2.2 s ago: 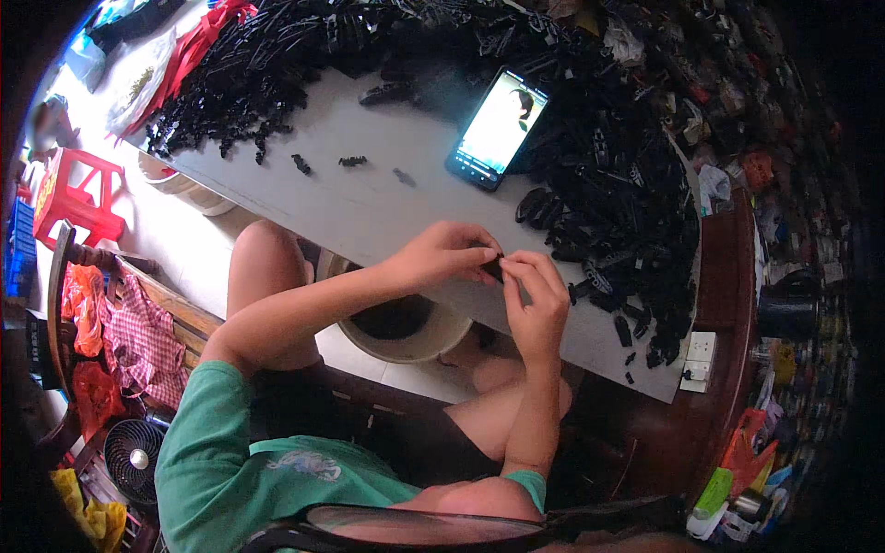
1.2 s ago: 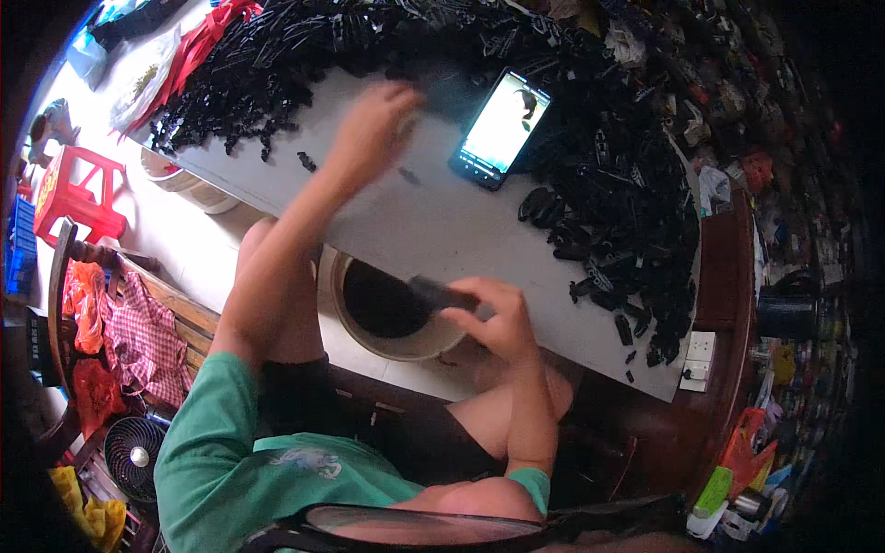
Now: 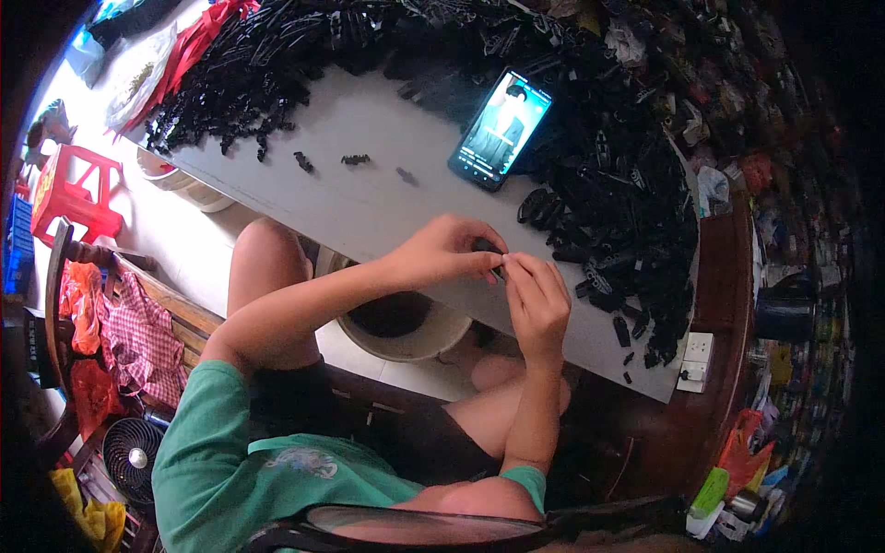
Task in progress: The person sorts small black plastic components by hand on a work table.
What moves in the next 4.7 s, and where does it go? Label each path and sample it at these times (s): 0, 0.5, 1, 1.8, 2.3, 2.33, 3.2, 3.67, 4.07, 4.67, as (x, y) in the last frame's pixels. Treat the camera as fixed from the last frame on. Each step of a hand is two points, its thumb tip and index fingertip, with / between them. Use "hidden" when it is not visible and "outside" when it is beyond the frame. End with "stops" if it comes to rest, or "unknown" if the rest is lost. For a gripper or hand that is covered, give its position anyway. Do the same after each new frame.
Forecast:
black oblong plastic shell: (549, 212) (549, 212) (549, 212) (549, 212) (549, 212) (549, 212) (551, 234) (377, 114) (454, 204) (492, 241)
small black plastic clip: (407, 176) (407, 176) (407, 176) (407, 176) (407, 176) (407, 176) (407, 176) (407, 176) (471, 229) (505, 247)
left hand: (495, 265)/(502, 259) (501, 273)/(513, 260) (483, 239)/(486, 246) (501, 247)/(501, 250) (488, 255)/(490, 245) (486, 255)/(490, 244) (477, 291)/(490, 266) (382, 126)/(383, 101) (450, 210)/(461, 191) (495, 241)/(500, 238)
right hand: (510, 275)/(508, 261) (502, 280)/(499, 261) (484, 262)/(499, 254) (511, 268)/(511, 251) (490, 262)/(485, 248) (490, 261)/(483, 247) (534, 230)/(542, 212) (403, 218)/(410, 183) (473, 239)/(474, 224) (506, 259)/(512, 248)

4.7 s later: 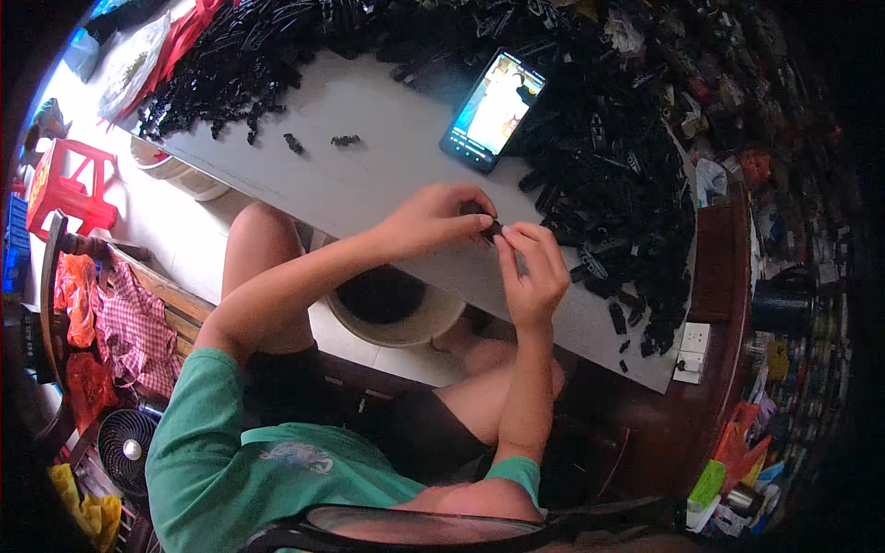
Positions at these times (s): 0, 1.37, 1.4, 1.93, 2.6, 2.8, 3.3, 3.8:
black oblong plastic shell: (483, 221) (462, 215) (463, 217) (442, 302) hidden hidden hidden hidden
black oblong plastic shell: hidden hidden hidden (538, 177) (325, 77) (331, 84) (452, 208) (478, 211)
small black plastic clip: (346, 140) (346, 140) (346, 140) (346, 140) (346, 140) (371, 159) (462, 201) hidden
left hand: (486, 222)/(491, 220) (465, 225)/(473, 213) (466, 226)/(474, 214) (444, 314)/(472, 299) (318, 78)/(325, 66) (324, 80)/(330, 69) (458, 195)/(465, 200) (475, 213)/(482, 207)
right hand: (497, 241)/(503, 229) (472, 232)/(477, 212) (468, 232)/(472, 210) (538, 191)/(536, 170) (345, 177)/(350, 144) (367, 185)/(365, 162) (469, 221)/(469, 209) (489, 225)/(493, 207)

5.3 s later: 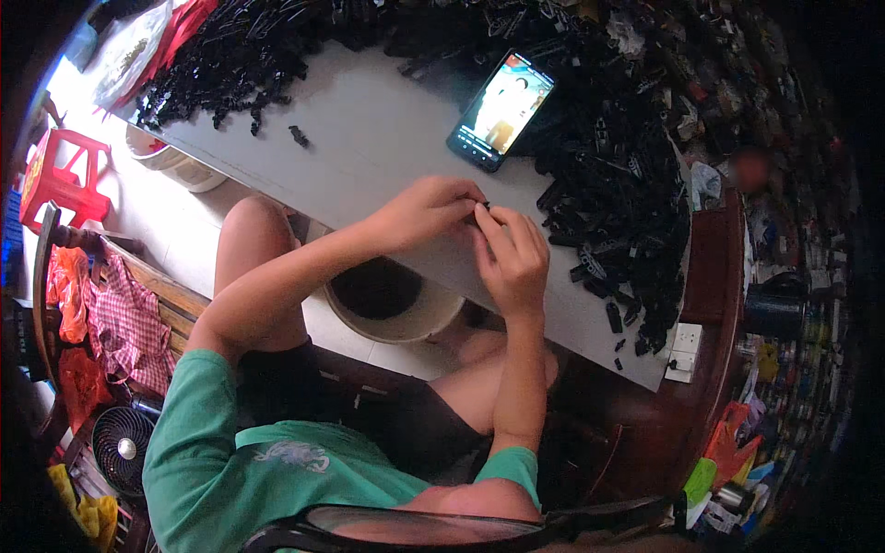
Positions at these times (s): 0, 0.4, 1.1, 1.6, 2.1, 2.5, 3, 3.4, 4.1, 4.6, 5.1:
black oblong plastic shell: (474, 214) (477, 213) (482, 219) (480, 264) hidden hidden hidden hidden hidden hidden hidden
black oblong plastic shell: hidden hidden hidden (550, 216) (536, 206) (505, 206) (499, 211) (498, 215) (504, 221) stops
handful of small black plastic clips: hidden hidden hidden (265, 88) (265, 88) (265, 88) (287, 80) (338, 114) (369, 99) (401, 123) (403, 137)
left hand: (473, 206)/(478, 209) (485, 213)/(486, 210) (482, 221)/(486, 212) (479, 271)/(495, 257) (375, 162)/(376, 136) (296, 107)/(263, 64) (314, 102)/(302, 58) (350, 138)/(355, 99) (379, 121)/(375, 80) (421, 156)/(407, 115) (424, 183)/(423, 111)
right hand: (480, 234)/(477, 207) (497, 231)/(494, 215) (495, 237)/(503, 217) (525, 210)/(524, 194) (541, 215)/(540, 201) (513, 218)/(511, 201) (509, 224)/(506, 206) (508, 227)/(503, 210) (514, 232)/(511, 216) unknown

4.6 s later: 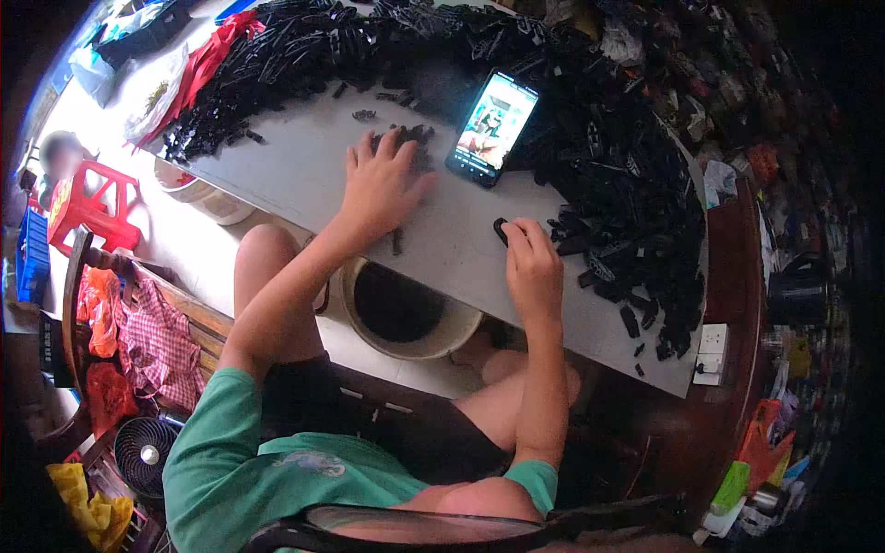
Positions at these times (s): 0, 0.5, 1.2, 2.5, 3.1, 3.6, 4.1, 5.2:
black oblong plastic shell: (510, 231) (511, 229) (543, 228) (474, 220) (488, 254) (491, 260) (492, 260) (484, 261)
handful of small black plastic clips: (404, 149) (406, 162) (470, 218) (536, 226) stops
left hand: (426, 179)/(411, 142) (431, 204)/(424, 137) (499, 246)/(487, 208) (462, 227)/(479, 207) (483, 261)/(496, 250) (496, 264)/(500, 261) (497, 262)/(502, 260) (478, 275)/(491, 256)

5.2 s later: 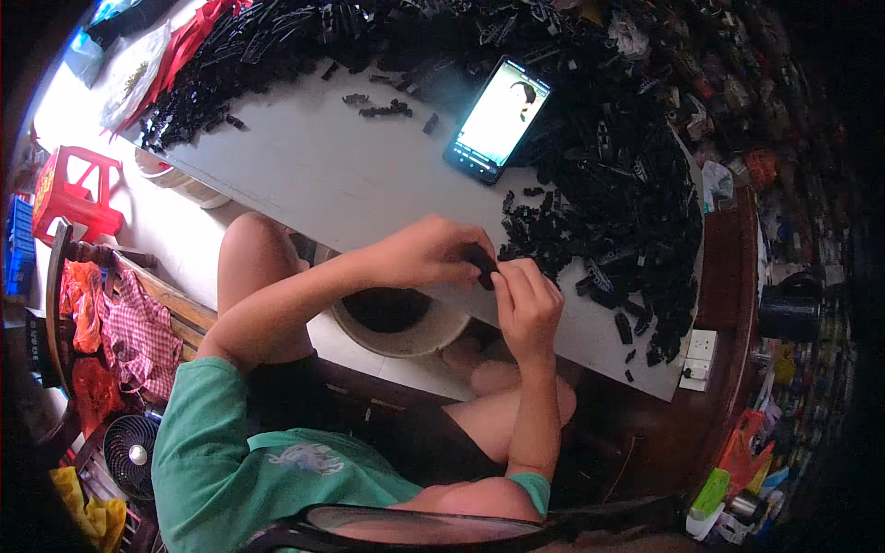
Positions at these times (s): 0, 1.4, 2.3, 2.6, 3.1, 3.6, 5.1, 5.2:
black oblong plastic shell: (480, 264) (483, 263) (423, 296) hidden hidden hidden hidden hidden
black oblong plastic shell: hidden hidden hidden (438, 66) (478, 224) (484, 256) stops
left hand: (474, 280)/(488, 259) (482, 272)/(487, 258) (444, 79)/(450, 63) (430, 68)/(433, 52) (452, 229)/(473, 209) (467, 263)/(494, 253) (480, 284)/(491, 260) (482, 282)/(491, 261)
right hand: (498, 275)/(502, 267) (495, 279)/(500, 264) (445, 319)/(450, 298) (498, 276)/(506, 262) (516, 269)/(521, 261) (503, 269)/(502, 261) (500, 266)/(509, 263) (491, 269)/(503, 267)

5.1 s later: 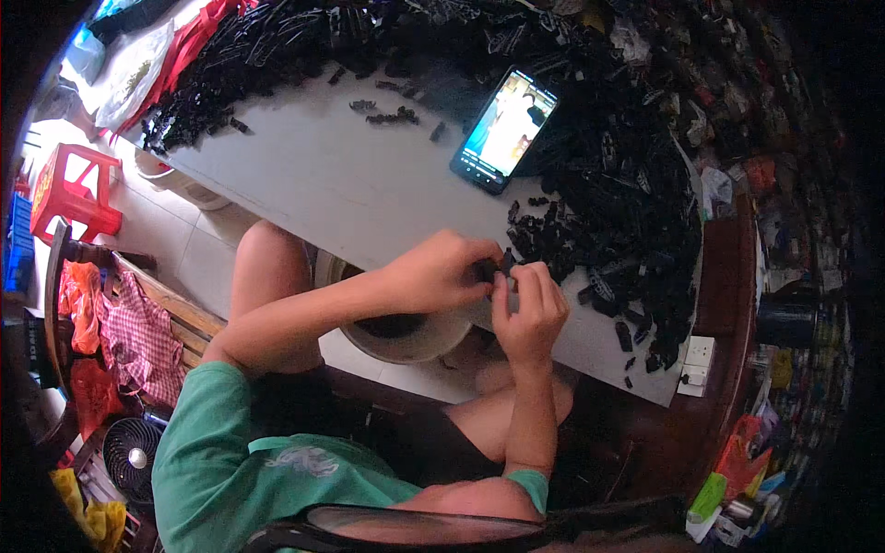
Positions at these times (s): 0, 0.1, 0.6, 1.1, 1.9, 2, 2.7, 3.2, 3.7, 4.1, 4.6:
black oblong plastic shell: hidden hidden hidden hidden hidden hidden (475, 252) (489, 258) (486, 257) (493, 271) (488, 276)
left hand: (485, 293)/(496, 270) (487, 291)/(496, 271) (494, 270)/(498, 259) (491, 269)/(494, 261) (443, 104)/(449, 83) (443, 105)/(450, 85) (473, 235)/(474, 242) (479, 270)/(492, 255) (487, 269)/(494, 256) (485, 272)/(492, 261) (483, 258)/(484, 261)
right hand: (505, 275)/(513, 273) (496, 278)/(507, 276) (508, 280)/(512, 273) (501, 283)/(506, 272) (440, 313)/(442, 292) (450, 307)/(453, 287) (506, 276)/(515, 264) (500, 271)/(505, 252) (491, 276)/(498, 251) (484, 280)/(486, 262) (491, 285)/(504, 278)

